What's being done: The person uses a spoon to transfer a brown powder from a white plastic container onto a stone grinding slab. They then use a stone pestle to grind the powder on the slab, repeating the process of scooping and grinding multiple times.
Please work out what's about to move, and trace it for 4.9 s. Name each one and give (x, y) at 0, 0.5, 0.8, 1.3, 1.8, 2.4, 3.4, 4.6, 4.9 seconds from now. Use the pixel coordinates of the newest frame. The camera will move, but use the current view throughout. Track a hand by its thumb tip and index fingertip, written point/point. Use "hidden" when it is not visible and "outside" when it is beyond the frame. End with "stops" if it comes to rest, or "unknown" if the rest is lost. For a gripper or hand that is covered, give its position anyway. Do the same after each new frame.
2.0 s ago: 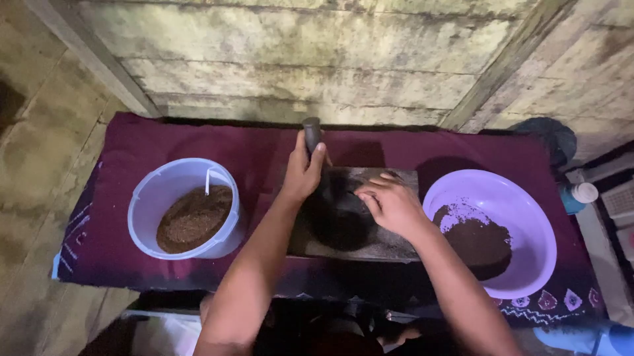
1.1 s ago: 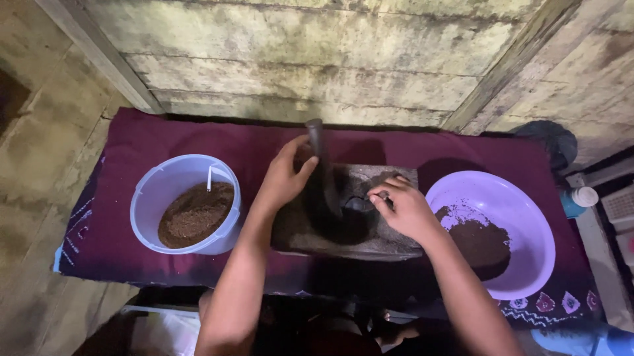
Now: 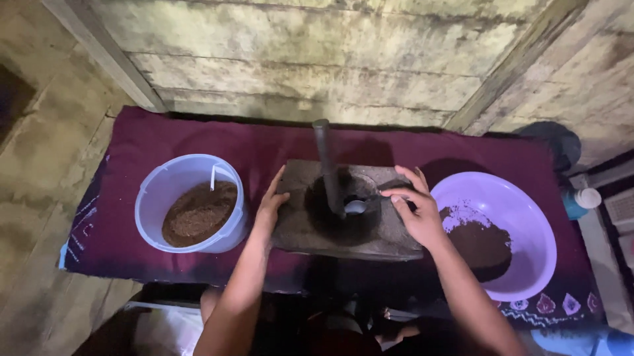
metal spoon: (371, 199) (374, 202) (379, 200) (388, 196) (273, 201) (222, 179) (228, 189) (221, 204) (212, 208)
pale blue plastic container of brown powder: (191, 204) (191, 204) (191, 204) (191, 204) (191, 204) (186, 205) (207, 205) stops
white plastic fork: (213, 178) (213, 178) (213, 178) (213, 178) (213, 178) (213, 178) (226, 176) (173, 217) (183, 216)
left hand: (296, 199)/(293, 167) (294, 195)/(293, 168) (292, 195)/(290, 170) (261, 225)/(265, 203) (109, 226)/(124, 213) (131, 217)/(128, 199) (220, 180)/(219, 181) (157, 199)/(151, 209) (175, 199)/(169, 210)
right hand: (394, 195)/(382, 193) (394, 196)/(384, 192) (394, 198)/(387, 194) (418, 191)/(409, 189) (295, 184)/(289, 184) (220, 187)/(216, 166) (230, 186)/(230, 188) (214, 190)/(225, 191) (203, 190)/(215, 202)

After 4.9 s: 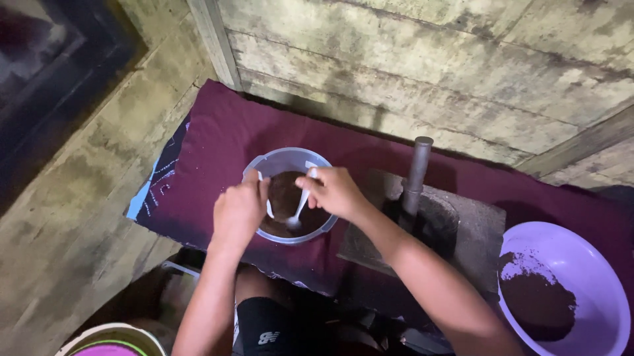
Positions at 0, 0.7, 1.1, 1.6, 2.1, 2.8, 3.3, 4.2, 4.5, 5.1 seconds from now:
metal spoon: (303, 200) (317, 169) (297, 167) (305, 184) (312, 202) (297, 194) (287, 189) (318, 173) (301, 180) (312, 167)
white plastic fork: (266, 199) (259, 188) (262, 198) (268, 208) (274, 218) (262, 187) (257, 187) (259, 192) (264, 191) (257, 195)
left hand: (267, 182)/(257, 190) (253, 174)/(246, 180) (255, 180)/(249, 189) (261, 193)/(255, 203) (269, 181)/(260, 190) (256, 172)/(249, 178) (257, 183)/(249, 192) (247, 174)/(242, 186) (258, 181)/(254, 189) (246, 181)/(242, 190)
right hand: (299, 181)/(306, 194) (321, 168)/(320, 169) (303, 165)/(299, 162) (315, 193)/(322, 199) (310, 171)/(318, 179) (308, 171)/(304, 173) (295, 191)/(289, 191) (324, 160)/(325, 163) (308, 177)/(305, 176) (314, 181)/(317, 183)

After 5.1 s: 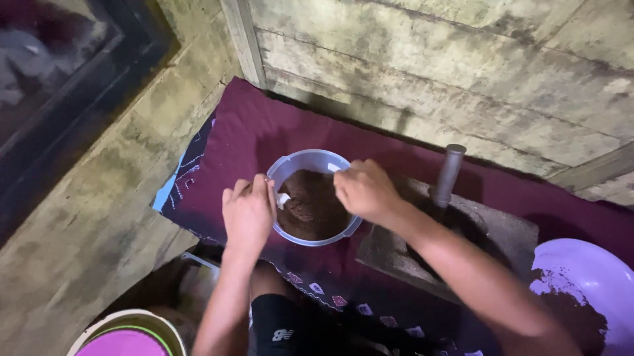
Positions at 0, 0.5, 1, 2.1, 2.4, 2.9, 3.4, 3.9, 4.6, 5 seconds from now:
metal spoon: (336, 170) (331, 184) (327, 199) (310, 167) (327, 184) (314, 189) (301, 186) (310, 197) (323, 214) (334, 187)
white plastic fork: (280, 197) (296, 231) hidden hidden hidden hidden hidden (271, 188) (277, 220) hidden
left hand: (271, 182)/(266, 191) (297, 191)/(288, 203) (282, 178)/(277, 189) (265, 184)/(262, 193) (266, 184)/(264, 194) (265, 185)/(263, 194) (264, 186)/(260, 192) (269, 185)/(263, 192) (275, 185)/(265, 191) (271, 178)/(266, 185)
right hand: (337, 185)/(340, 186) (326, 187)/(334, 199) (326, 167)/(331, 178) (315, 166)/(310, 164) (331, 183)/(331, 184) (316, 186)/(319, 187) (305, 185)/(304, 187) (329, 184)/(341, 194) (319, 193)/(323, 206) (334, 166)/(337, 181)

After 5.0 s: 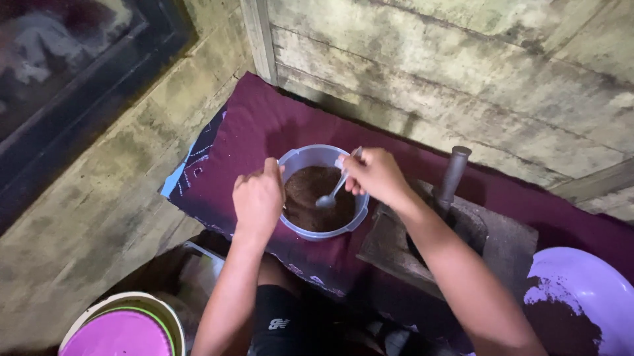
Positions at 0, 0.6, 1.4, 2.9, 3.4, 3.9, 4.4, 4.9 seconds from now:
metal spoon: (341, 181) (342, 186) hidden (324, 201) (325, 207) (326, 215) (327, 177) (326, 184)
left hand: (281, 168)/(275, 175) (305, 172)/(298, 174) (284, 172)/(278, 179) stops
right hand: (343, 160)/(344, 175) (339, 178)/(346, 183) (319, 183)/(315, 183) (325, 191)/(325, 189) (325, 174)/(325, 182) (321, 209)/(330, 207) (325, 163)/(328, 174) (322, 174)/(326, 183)

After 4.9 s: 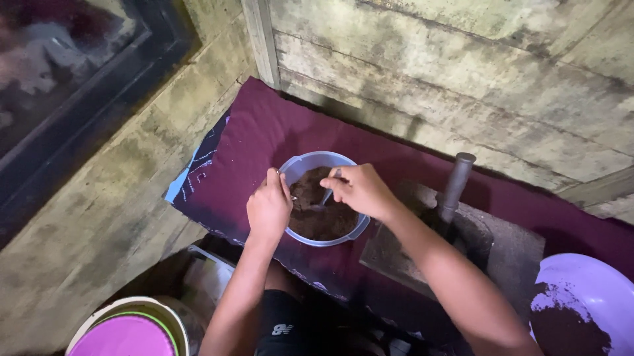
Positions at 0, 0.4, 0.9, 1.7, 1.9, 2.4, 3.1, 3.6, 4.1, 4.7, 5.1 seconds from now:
metal spoon: (329, 192) (337, 184) (329, 175) (327, 181) (326, 182) (324, 186) (314, 191) (327, 192) (342, 200) (323, 195) (352, 180)
right hand: (325, 181)/(329, 190) (330, 176)/(337, 184) (335, 165)/(331, 169) (335, 193)/(345, 198) (323, 195)/(331, 196) (327, 184)/(318, 182) (318, 191)/(315, 192) (333, 193)/(332, 195) (343, 193)/(343, 193) (333, 192)/(327, 197) (357, 182)/(354, 180)

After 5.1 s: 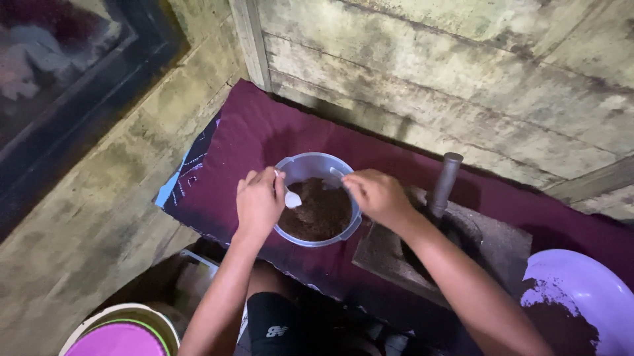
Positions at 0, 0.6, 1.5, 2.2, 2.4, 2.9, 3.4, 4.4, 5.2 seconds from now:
dark cylindrical pestle: (442, 192) (442, 192) (442, 192) (442, 192) (442, 192) (442, 192) (442, 192) (469, 213) (472, 216)
metal spoon: (342, 182) (315, 170) (344, 199) (344, 177) (339, 169) (404, 194) (482, 262) (484, 262) (451, 209)
white plastic fork: (287, 194) (279, 190) (288, 189) (290, 192) (278, 185) stops
left hand: (282, 175)/(278, 181) (273, 175)/(269, 184) (280, 181)/(273, 181) (266, 183)/(277, 167) (268, 185)/(292, 166) (320, 189)/(362, 175) (419, 214)/(431, 212) (474, 197)/(464, 186) (362, 195)/(378, 181)
right hand: (347, 184)/(343, 182) (320, 171)/(314, 171) (348, 194)/(346, 196) (354, 168)/(346, 173) (355, 155)/(346, 165) (425, 178)/(412, 188) (494, 275)/(482, 273) (497, 275)/(485, 270) (486, 205)/(472, 203)

